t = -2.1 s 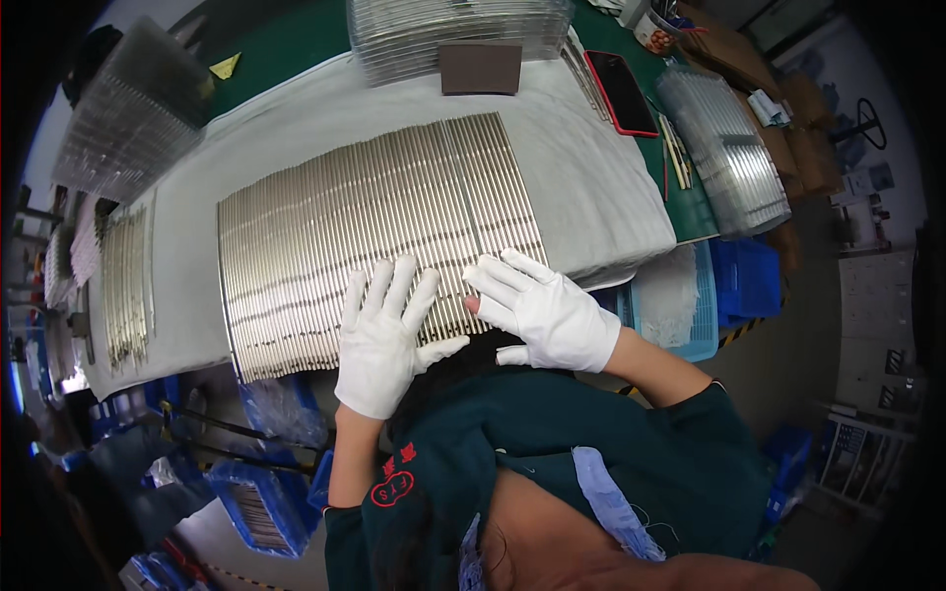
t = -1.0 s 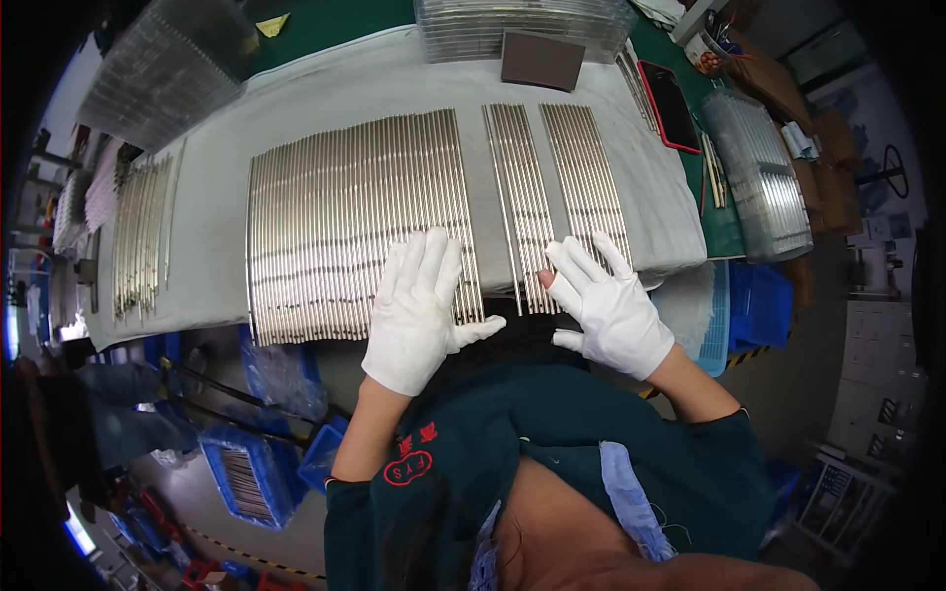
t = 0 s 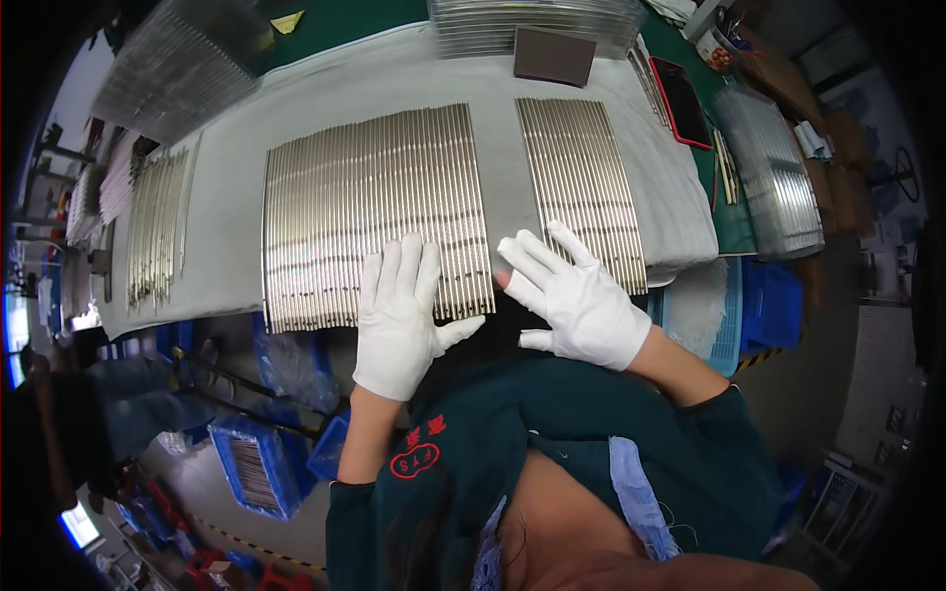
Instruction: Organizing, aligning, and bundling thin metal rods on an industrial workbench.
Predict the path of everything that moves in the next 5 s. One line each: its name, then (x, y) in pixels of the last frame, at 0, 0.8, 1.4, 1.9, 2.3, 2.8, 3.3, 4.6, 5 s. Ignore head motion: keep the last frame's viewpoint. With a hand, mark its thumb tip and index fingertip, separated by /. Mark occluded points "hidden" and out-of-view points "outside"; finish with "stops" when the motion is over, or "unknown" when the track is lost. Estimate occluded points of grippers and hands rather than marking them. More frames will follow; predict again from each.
row of shiny metal rods: (443, 204) (440, 209) (421, 210) (437, 205) (446, 207) (431, 212) (452, 203) (466, 195) (469, 190)
left hand: (469, 322)/(426, 246) (444, 315)/(395, 258) (449, 316)/(412, 259) (522, 328)/(517, 261) (409, 268)/(359, 212) (428, 260)/(389, 212) (364, 228)/(319, 198) (424, 372)/(389, 341) (407, 353)/(372, 321)
right hand: (523, 342)/(503, 274) (520, 338)/(495, 271) (524, 336)/(499, 272) (554, 258)/(558, 190) (559, 255)/(561, 195) (564, 253)/(560, 195) (564, 251)/(562, 194) (562, 293)/(574, 229) (600, 279)/(625, 218)

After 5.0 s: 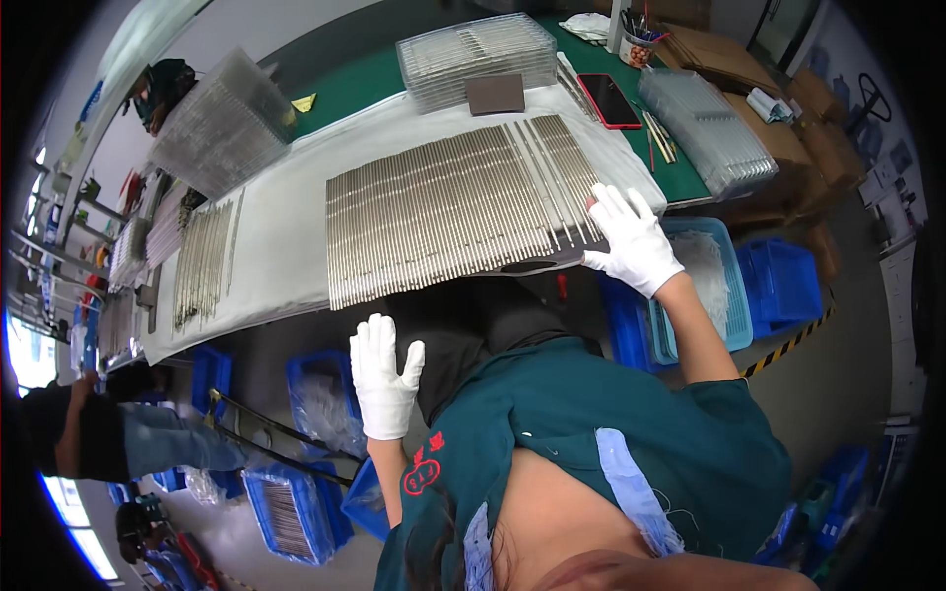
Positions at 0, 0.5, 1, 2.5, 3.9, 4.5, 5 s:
left hand: (420, 347)/(387, 317) (424, 327)/(389, 293) (433, 307)/(398, 271) (465, 297)/(424, 248) (429, 319)/(392, 273) (430, 322)/(396, 280) (495, 310)/(459, 252)
right hand: (578, 260)/(585, 204) (524, 277)/(522, 214) (464, 307)/(445, 245) (500, 299)/(483, 237) (527, 309)/(496, 252) (519, 303)/(493, 251) (509, 301)/(486, 245)

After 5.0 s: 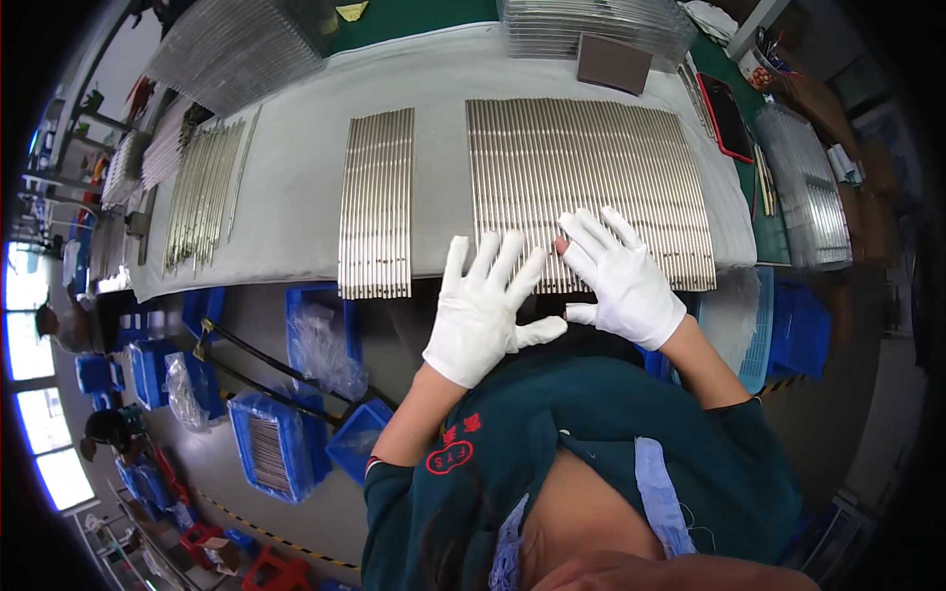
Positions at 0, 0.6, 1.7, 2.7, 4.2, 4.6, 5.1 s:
left hand: (555, 322)/(531, 246) (497, 316)/(465, 256) (595, 319)/(594, 247) (512, 301)/(482, 236) stops
right hand: (569, 310)/(562, 243) (579, 317)/(573, 253) (599, 311)/(609, 243) (645, 246)/(648, 201) (534, 324)/(539, 238) (568, 322)/(581, 238) (557, 322)/(560, 247)

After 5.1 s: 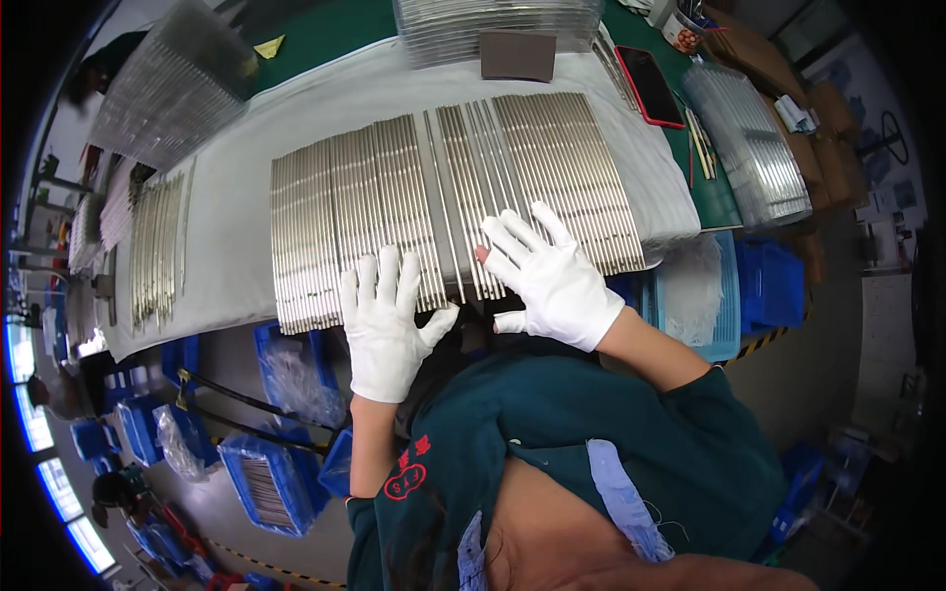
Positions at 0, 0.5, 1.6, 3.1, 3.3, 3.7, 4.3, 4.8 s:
left hand: (447, 310)/(408, 254) (517, 313)/(496, 245) (334, 250)/(283, 227) (378, 279)/(340, 241) (420, 285)/(382, 244) (384, 296)/(333, 252) (392, 295)/(337, 249) (402, 292)/(351, 240)
right hand: (496, 325)/(485, 250) (524, 280)/(544, 204) (533, 271)/(545, 199) (416, 329)/(381, 273) (457, 321)/(418, 263) (422, 339)/(380, 284) (556, 236)/(556, 180) (542, 223)/(542, 170)

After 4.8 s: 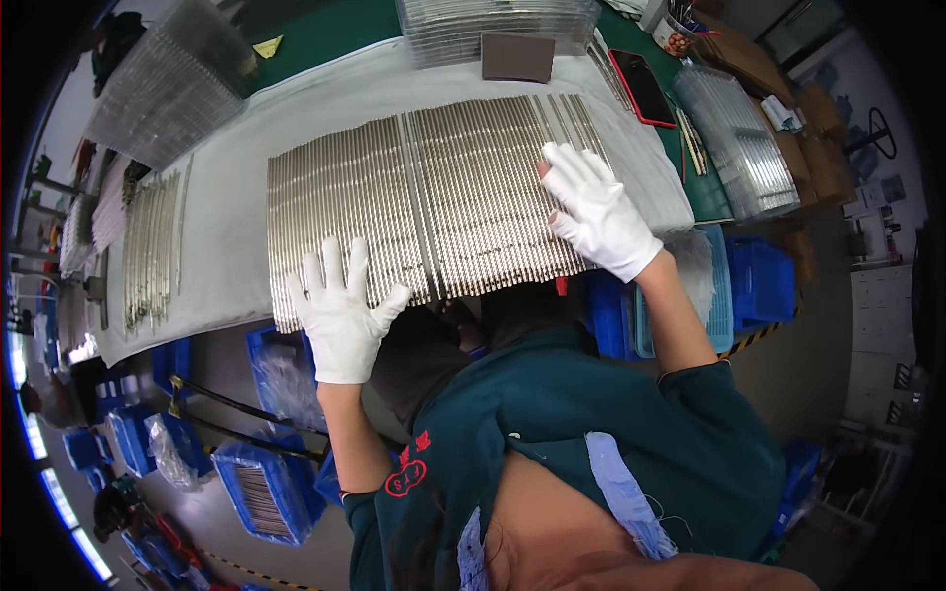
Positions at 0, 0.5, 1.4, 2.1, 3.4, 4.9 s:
left hand: (404, 291)/(352, 239) (400, 289)/(349, 240) (396, 291)/(346, 242) (406, 285)/(356, 242) (349, 293)/(293, 263) (423, 335)/(407, 296)
right hand: (543, 220)/(541, 169) (540, 203)/(531, 155) (528, 159)/(515, 120) (503, 170)/(483, 126) (511, 251)/(503, 192) (523, 244)/(505, 187)

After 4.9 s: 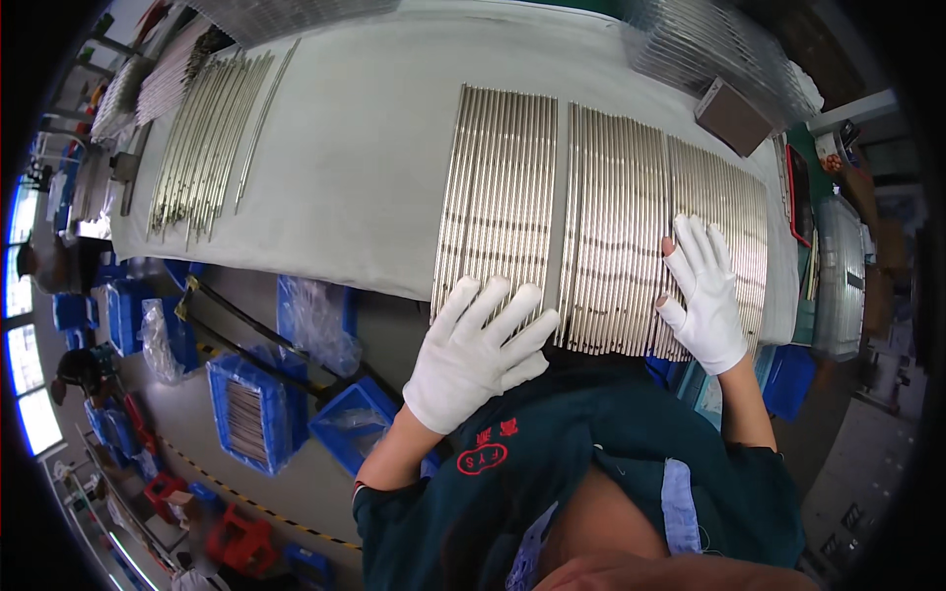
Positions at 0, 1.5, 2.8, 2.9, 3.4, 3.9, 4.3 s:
row of shiny metal rods: (609, 225) (587, 233) (589, 225) stops
left hand: (537, 358)/(544, 318) (410, 341)/(361, 297) (490, 346)/(495, 306) (456, 336)/(447, 292) (442, 334)/(411, 270) (461, 327)/(434, 266) (452, 324)/(428, 265)
right hand: (657, 299)/(666, 235) (457, 149)/(421, 111) (442, 90)/(425, 65) (409, 75)/(401, 45) (577, 337)/(528, 276) (512, 346)/(471, 301) (552, 347)/(507, 307)

